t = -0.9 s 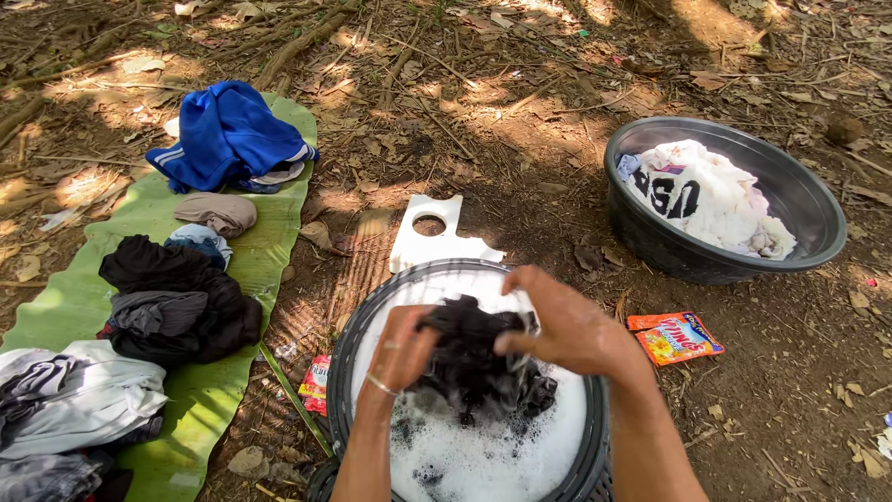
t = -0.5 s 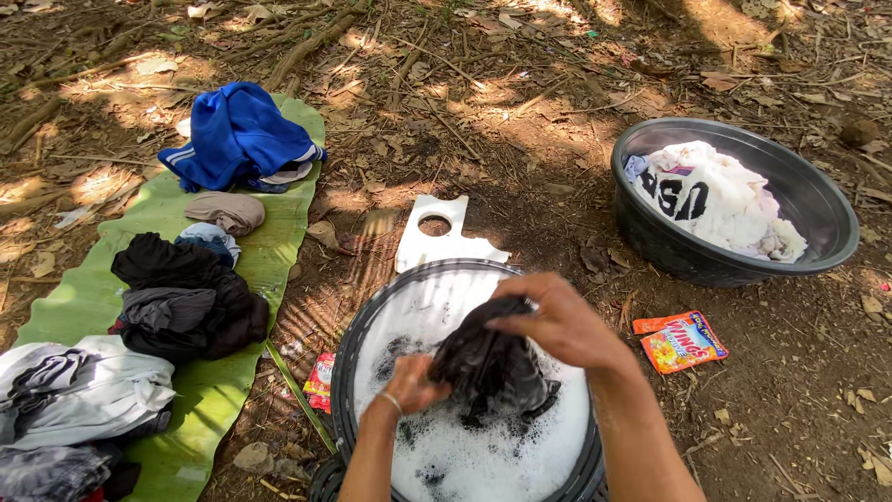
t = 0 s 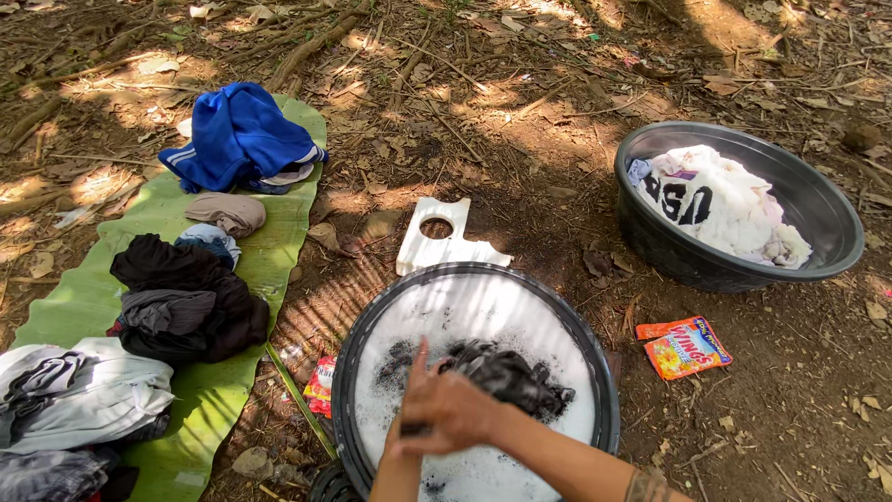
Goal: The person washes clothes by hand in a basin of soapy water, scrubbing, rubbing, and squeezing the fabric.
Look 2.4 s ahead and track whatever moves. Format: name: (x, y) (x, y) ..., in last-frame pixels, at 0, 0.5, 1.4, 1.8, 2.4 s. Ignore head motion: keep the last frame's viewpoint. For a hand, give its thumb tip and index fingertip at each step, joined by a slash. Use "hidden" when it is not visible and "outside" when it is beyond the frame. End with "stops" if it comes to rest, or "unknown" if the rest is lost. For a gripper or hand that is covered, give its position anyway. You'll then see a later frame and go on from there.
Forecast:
wet black garment: (499, 379) (492, 387) (492, 388) (501, 374) (493, 352)
left hand: (419, 347)/(455, 357) (458, 352)/(457, 344) (450, 350)/(494, 365) (463, 354)/(483, 365) (431, 389)/(434, 384)
right hand: (408, 432)/(419, 415) (427, 359)/(448, 360) (441, 371)/(443, 352) (431, 448)/(452, 436) (529, 258)/(519, 270)

